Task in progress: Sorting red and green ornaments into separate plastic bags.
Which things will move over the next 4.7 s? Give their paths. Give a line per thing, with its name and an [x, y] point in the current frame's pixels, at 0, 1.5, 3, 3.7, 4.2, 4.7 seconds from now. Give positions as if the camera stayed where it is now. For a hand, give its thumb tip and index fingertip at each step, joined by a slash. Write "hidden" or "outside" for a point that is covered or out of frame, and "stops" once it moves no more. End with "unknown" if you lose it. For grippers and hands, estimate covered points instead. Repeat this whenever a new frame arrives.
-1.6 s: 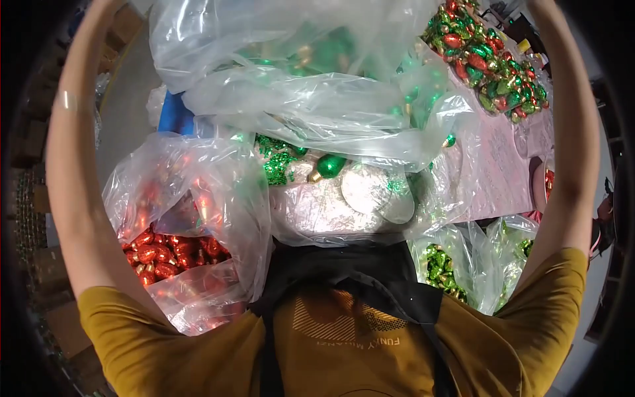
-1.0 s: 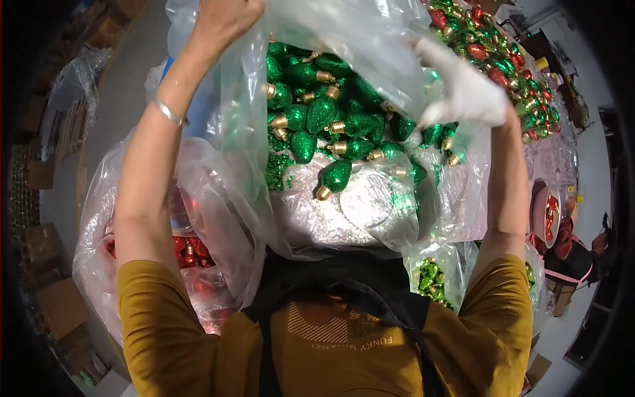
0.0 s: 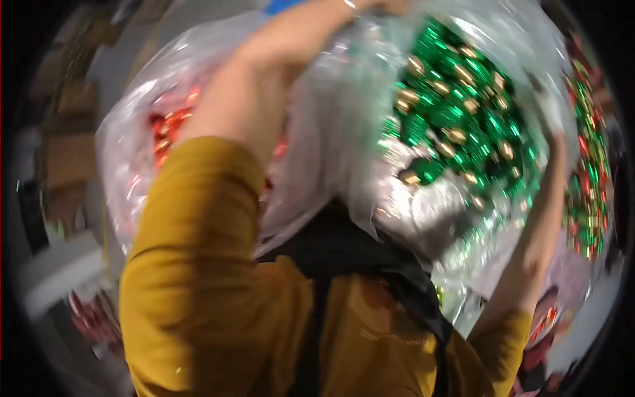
clear plastic bag of dark green ornaments: [451, 124] [460, 143] stops
clear plastic bag of red ornaments: [198, 129] [134, 296] [192, 214] [220, 175] [147, 235] [198, 169]
blue plastic crate: hidden hidden hidden [160, 242] [155, 237] [148, 229]
left hand: [403, 13]/[408, 6] [56, 300]/[40, 265] [120, 261]/[124, 251] [164, 249]/[172, 248] unknown
right hand: [527, 86]/[528, 69] [427, 93]/[412, 13] [279, 114]/[281, 78] [323, 75]/[310, 64] [81, 57]/[73, 43] outside

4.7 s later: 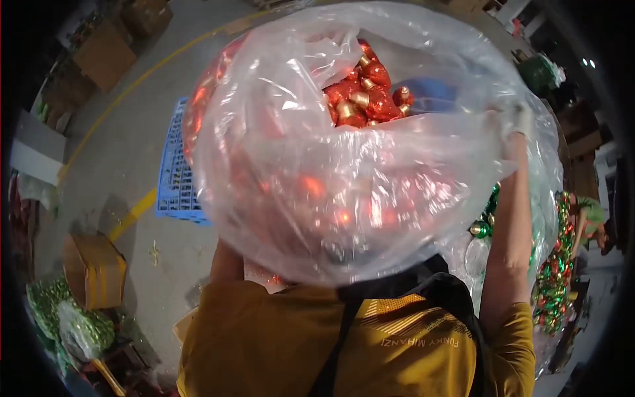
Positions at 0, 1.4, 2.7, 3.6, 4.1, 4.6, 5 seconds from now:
clear plastic bag of red ornaments: [352, 144] [388, 142] [453, 178] stops
dark green glitter bulb ornament: hidden hidden hidden [476, 203] [466, 194] [422, 137] [405, 130]
lime green glitter bulb ornament: hidden hidden hidden hidden [539, 284] [527, 277] [540, 277]
left hand: [274, 148]/[262, 151] [414, 106]/[425, 90] [487, 170]/[492, 165] [471, 222]/[475, 203] [459, 194]/[468, 180] [416, 143]/[423, 127] [402, 139]/[422, 136]
right hand: [515, 99]/[508, 96] [401, 195]/[406, 200] [493, 366]/[491, 362] [399, 353]/[398, 356] [517, 289]/[530, 289] [517, 275]/[526, 277] [524, 267]/[534, 268]

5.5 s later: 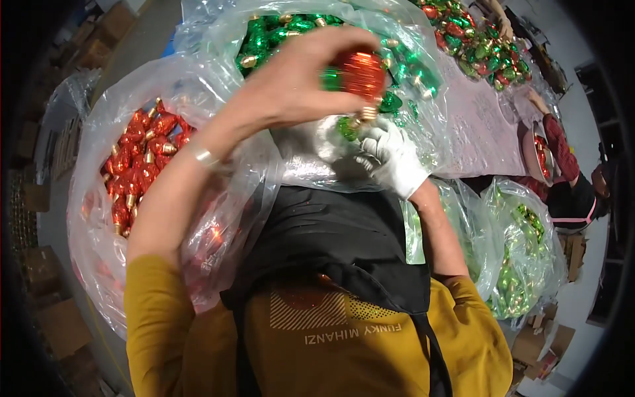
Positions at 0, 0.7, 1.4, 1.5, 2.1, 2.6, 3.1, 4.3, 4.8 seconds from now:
clear round plastic container: [342, 137] [330, 140] [320, 140] [317, 135] [321, 146] [321, 139] [319, 140] stops
dark green glitter bulb ornament: [333, 77] [330, 117] hidden hidden hidden hidden [309, 132] hidden hidden
lime green glitter bulb ornament: [348, 128] [312, 140] [312, 140] [312, 140] [300, 159] [301, 145] stops
red glitter bulb ornament: [362, 77] [328, 155] stops
left hand: [351, 105]/[365, 53] [343, 101]/[339, 91] [296, 153]/[300, 144] [290, 150]/[296, 142] [288, 149]/[296, 139] [286, 149]/[298, 138] [285, 149]/[295, 140] [288, 145]/[296, 130] [285, 144]/[292, 133]
right hand: [360, 161]/[366, 144] [358, 167]/[362, 147] [318, 132]/[309, 127] [319, 133]/[311, 127] [304, 133]/[298, 129] [297, 129]/[294, 122] [321, 132]/[317, 127] [299, 141]/[287, 132] [308, 136]/[296, 125]

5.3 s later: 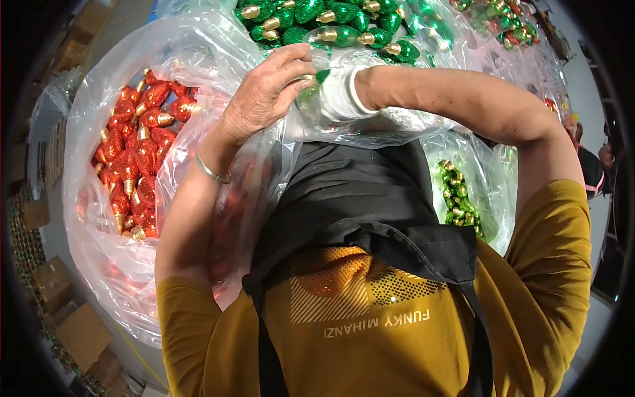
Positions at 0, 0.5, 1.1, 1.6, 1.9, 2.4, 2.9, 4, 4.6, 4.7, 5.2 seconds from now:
clear round plastic container: [332, 87] [334, 89] [336, 86] [313, 80] [333, 93] stops
red glitter bulb ornament: hidden hidden hidden hidden hidden hidden hidden [367, 57] [327, 90] [324, 89] [315, 74]
lime green glitter bulb ornament: hidden hidden hidden hidden hidden hidden [460, 182] [386, 105] [410, 101] [401, 106] [407, 93]
left hand: [306, 82]/[313, 69] [320, 87]/[323, 72] [314, 94]/[313, 80] [286, 103]/[294, 90] [328, 110]/[344, 97] [281, 101]/[312, 85] [148, 95]/[146, 74] [357, 76]/[374, 39] [324, 102]/[331, 76] [323, 102]/[332, 80] [334, 59]/[339, 51]
right hand: [341, 112]/[341, 107] [348, 91]/[356, 90] [354, 90]/[349, 84] [321, 109]/[314, 99] [471, 151]/[471, 146] [428, 163]/[435, 163] [473, 168]/[467, 167] [391, 112]/[368, 89] [417, 102]/[397, 90] [409, 106]/[389, 95] [366, 62]/[357, 33]

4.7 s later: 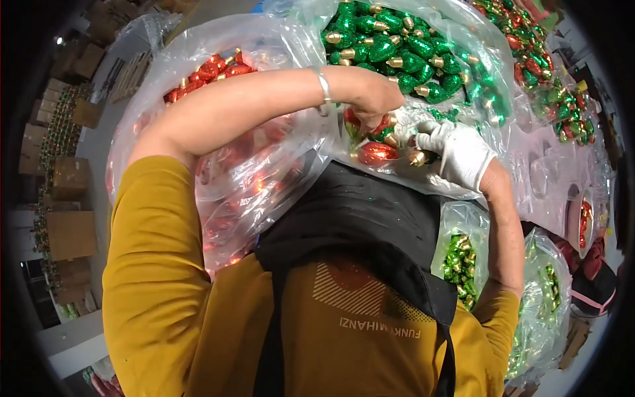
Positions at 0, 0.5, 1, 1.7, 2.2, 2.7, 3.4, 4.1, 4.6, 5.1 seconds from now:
clear round plastic container: [375, 137] [375, 137] [375, 137] [375, 137] [369, 124] [369, 132] [371, 127] [382, 139] [370, 132] [370, 132]
red glitter bulb ornament: [365, 121] [364, 107] [360, 107] [364, 110] stops
lime green glitter bulb ornament: [425, 156] [424, 140] [429, 132] [424, 138] [390, 102] [374, 134] [382, 136] [389, 138] stops
dark green glitter bulb ornament: hidden [397, 86] [387, 136] [360, 140] stops
left hand: [360, 131]/[376, 116] [384, 100]/[391, 94] [365, 93]/[377, 94] [360, 70]/[375, 71] [363, 89]/[368, 84] [360, 153]/[347, 135] [366, 144]/[357, 133] [387, 133]/[399, 114] [207, 87]/[207, 78] [197, 142]/[199, 121]
right hand: [432, 159]/[417, 143] [397, 104]/[399, 79] [375, 115]/[383, 112] [378, 142]/[388, 134] [369, 66]/[377, 73] [357, 97]/[364, 95] [396, 131]/[393, 126] [456, 270]/[457, 270] [463, 238]/[461, 242] [422, 221]/[429, 209]

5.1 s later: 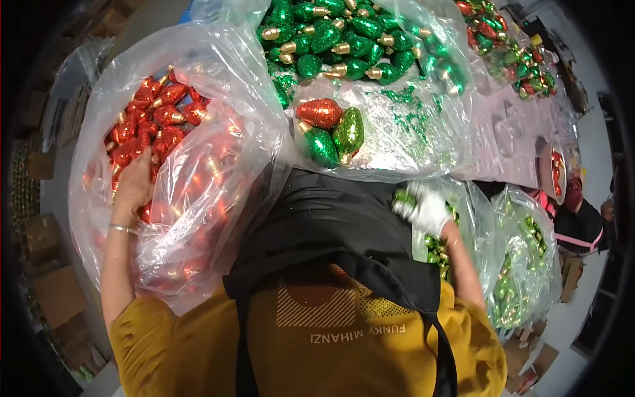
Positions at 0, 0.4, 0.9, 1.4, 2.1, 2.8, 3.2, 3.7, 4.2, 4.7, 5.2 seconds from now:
clear round plastic container: [329, 127] [329, 127] [346, 148] [347, 160] [338, 130] [334, 127] [336, 125] [336, 137] [332, 134] [335, 135] [345, 139]
red glitter bulb ornament: [319, 113] [319, 113] [319, 113] [339, 137] [328, 101] [328, 101] [328, 101] [328, 101] [328, 101] hidden hidden
lime green glitter bulb ornament: [348, 132] [348, 132] [348, 132] [366, 160] hidden hidden hidden hidden hidden hidden hidden
red glitter bulb ornament: hidden [340, 117] [340, 157] [353, 191] [344, 140] [342, 140] [342, 144] [331, 155] [334, 148] [335, 145] [342, 159]
lime green glitter bulb ornament: [405, 203] [406, 172] [405, 129] [401, 83] [384, 111] [382, 112] [388, 102] [342, 108] [352, 109] [343, 93] [343, 108]
dark green glitter bulb ornament: hidden hidden hidden [394, 50] [345, 88] [346, 106] [347, 132] stops
left hand: [151, 177]/[147, 153] [326, 133]/[360, 81] [320, 159]/[336, 136] [344, 200]/[353, 175] [341, 132]/[337, 122] [343, 138]/[334, 126] [343, 137]/[337, 125] [328, 152]/[334, 138] [329, 154]/[334, 132] [332, 164]/[331, 134] [334, 145]/[340, 107]
right hand: [397, 207]/[402, 193] [388, 71]/[393, 42] [389, 87]/[388, 74] [392, 60]/[393, 49] [345, 84]/[343, 68] [346, 89]/[370, 94] [346, 68]/[363, 71] [336, 101]/[338, 81] [367, 122]/[348, 80] [356, 97]/[365, 82] [348, 118]/[353, 101]

